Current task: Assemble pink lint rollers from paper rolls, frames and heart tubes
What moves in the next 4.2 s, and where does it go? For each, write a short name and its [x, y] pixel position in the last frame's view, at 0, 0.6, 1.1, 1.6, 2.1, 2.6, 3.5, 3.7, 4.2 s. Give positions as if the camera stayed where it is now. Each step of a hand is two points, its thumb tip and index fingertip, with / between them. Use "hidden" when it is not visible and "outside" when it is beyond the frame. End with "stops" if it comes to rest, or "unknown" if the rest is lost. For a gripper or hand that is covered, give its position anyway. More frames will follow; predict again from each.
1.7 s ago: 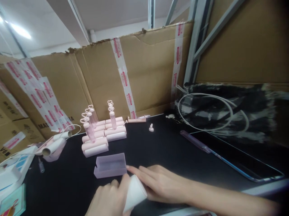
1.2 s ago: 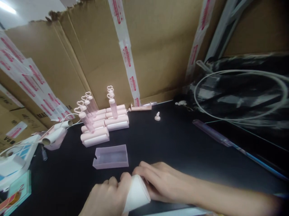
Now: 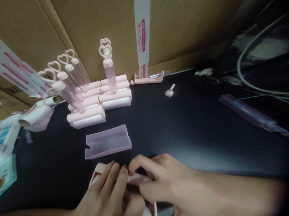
white paper roll: [135, 207] [136, 208] [136, 210] [132, 203] [100, 175] [98, 158] [110, 158] [113, 154] [111, 164]
pink roller frame: [131, 178] [129, 183] [122, 182] [128, 177] [122, 155] [99, 145] [108, 147] [112, 145] [109, 153]
translucent purple roller cover: [108, 142] [108, 142] [108, 142] [108, 142] [111, 146] [113, 149] [113, 157] [115, 155] [114, 163]
pink roller frame: [149, 79] [149, 79] [149, 79] [149, 79] [149, 79] [149, 79] [150, 85] [151, 87] [149, 92]
left hand: [117, 190]/[126, 190] [119, 192]/[126, 191] [126, 192]/[134, 172] [133, 191]/[133, 168] [123, 165]/[125, 127] [102, 160]/[93, 124] [97, 156]/[101, 130] [99, 156]/[101, 128] [96, 160]/[101, 139]
right hand: outside/[149, 205] outside/[160, 210] outside/[161, 213] [160, 208]/[136, 180] unknown

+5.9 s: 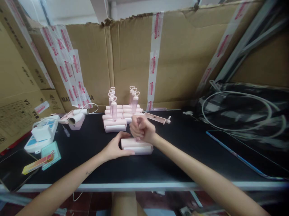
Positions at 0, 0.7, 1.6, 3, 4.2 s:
white paper roll: [138, 149] [141, 153] stops
pink roller frame: [137, 143] [143, 145] stops
pink heart cap: [168, 121] [173, 118] [141, 116] [142, 117] [140, 121]
left hand: [134, 154]/[130, 136] [160, 129]/[155, 128] [148, 119]/[149, 115] [144, 113]/[148, 120] [134, 112]/[153, 125]
right hand: [138, 130]/[140, 129] [174, 116]/[178, 118] [137, 115]/[142, 119] [136, 119]/[127, 128] [149, 146]/[139, 131]

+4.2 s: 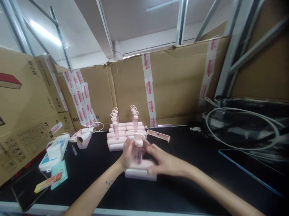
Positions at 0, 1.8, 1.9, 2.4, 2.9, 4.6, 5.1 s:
white paper roll: [140, 173] [139, 146] stops
pink roller frame: [141, 164] [139, 141] stops
translucent purple roller cover: [140, 176] [139, 149] stops
translucent pink handle tube: [139, 154] [138, 131] stops
pink heart cap: [139, 140] [139, 120] stops
pink roller frame: [158, 136] [158, 136] [158, 136] [158, 136] [158, 136] [158, 135] [173, 146]
left hand: [127, 133]/[146, 145] [113, 144]/[106, 135] [113, 144]/[106, 135] [112, 144]/[106, 136] [111, 143]/[106, 136] [101, 143]/[93, 129] [86, 141]/[81, 133]

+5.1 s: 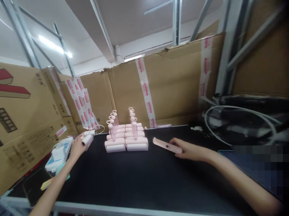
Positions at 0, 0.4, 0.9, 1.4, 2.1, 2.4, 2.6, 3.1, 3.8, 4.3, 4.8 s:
white paper roll: [87, 140] [86, 144] [147, 156] [162, 150] [162, 149] [156, 160] [151, 161] [153, 166] [143, 159] [148, 153] [151, 155]
translucent purple roller cover: hidden [84, 149] [141, 146] [149, 138] [120, 163] stops
round pink end plug: hidden hidden hidden hidden hidden hidden [163, 140] [150, 155] [133, 147] hidden hidden
left hand: [87, 143]/[82, 136] [87, 148]/[81, 141] [142, 161]/[150, 151] [145, 151]/[158, 147] [118, 166]/[114, 146] [153, 155]/[150, 147] [153, 157]/[150, 148] [158, 165]/[149, 148] [143, 148]/[140, 142] [137, 144]/[137, 146] [139, 146]/[139, 149]
right hand: [178, 154]/[170, 146] [166, 145]/[163, 134] [157, 139]/[146, 147] [161, 141]/[156, 145] [158, 144]/[153, 143] [153, 156]/[149, 145] [162, 146]/[159, 133] [158, 174]/[148, 153] [159, 160]/[158, 160] [165, 148]/[159, 148] [162, 149]/[152, 144]

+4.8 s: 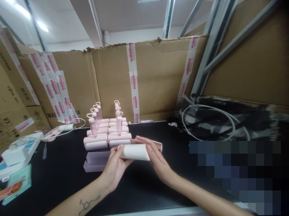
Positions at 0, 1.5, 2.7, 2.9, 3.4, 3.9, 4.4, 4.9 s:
pink roller frame: [151, 143] [146, 146] [134, 173] [134, 176] [135, 176] [136, 157] [120, 153] [122, 167]
white paper roll: [134, 152] [134, 147] [126, 179] [125, 182] [125, 184] [127, 163] [123, 163] [121, 176]
translucent purple roller cover: [97, 161] [97, 161] [97, 161] [97, 161] [97, 161] [97, 161] [128, 174] [128, 180]
left hand: [123, 143]/[123, 146] [135, 135]/[127, 134] [125, 189]/[133, 160] [123, 193]/[129, 163] [118, 193]/[129, 162] [124, 187]/[114, 136] [116, 181]/[109, 149] [117, 182]/[114, 152]
right hand: [147, 146]/[137, 140] [142, 137]/[142, 141] [139, 177]/[133, 174] [139, 179]/[135, 177] [142, 183]/[136, 177] [136, 158]/[132, 151] [118, 161]/[116, 148] [123, 167]/[118, 155]

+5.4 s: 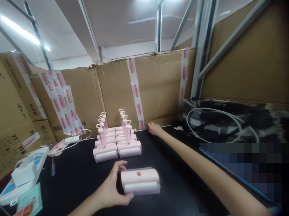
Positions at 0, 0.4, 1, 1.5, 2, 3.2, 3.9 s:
pink roller frame: [140, 176] [139, 175] [139, 177] [141, 184] [144, 199] [139, 184] [134, 184]
white paper roll: [141, 187] [140, 186] [140, 187] [146, 194] [152, 203] [138, 195] [133, 196]
translucent purple roller cover: [142, 190] [141, 190] [141, 191] [148, 197] [153, 210] [137, 199] [134, 199]
translucent pink handle tube: [150, 135] [149, 145] [139, 164] [142, 172] [144, 175] [130, 166] [128, 168]
pink heart cap: [135, 130] [135, 130] [135, 130] [135, 130] [135, 130] [137, 132] [127, 146]
left hand: [128, 198]/[125, 163] [132, 195]/[127, 166] [132, 194]/[129, 169] [141, 208]/[129, 180] outside/[138, 180] [146, 157]/[139, 155] [115, 147]/[136, 163]
right hand: [145, 129]/[145, 125] [147, 145]/[143, 142] [137, 173]/[140, 163] [140, 178]/[143, 174] [141, 176]/[140, 169] [135, 132]/[136, 131] [120, 150]/[124, 157]

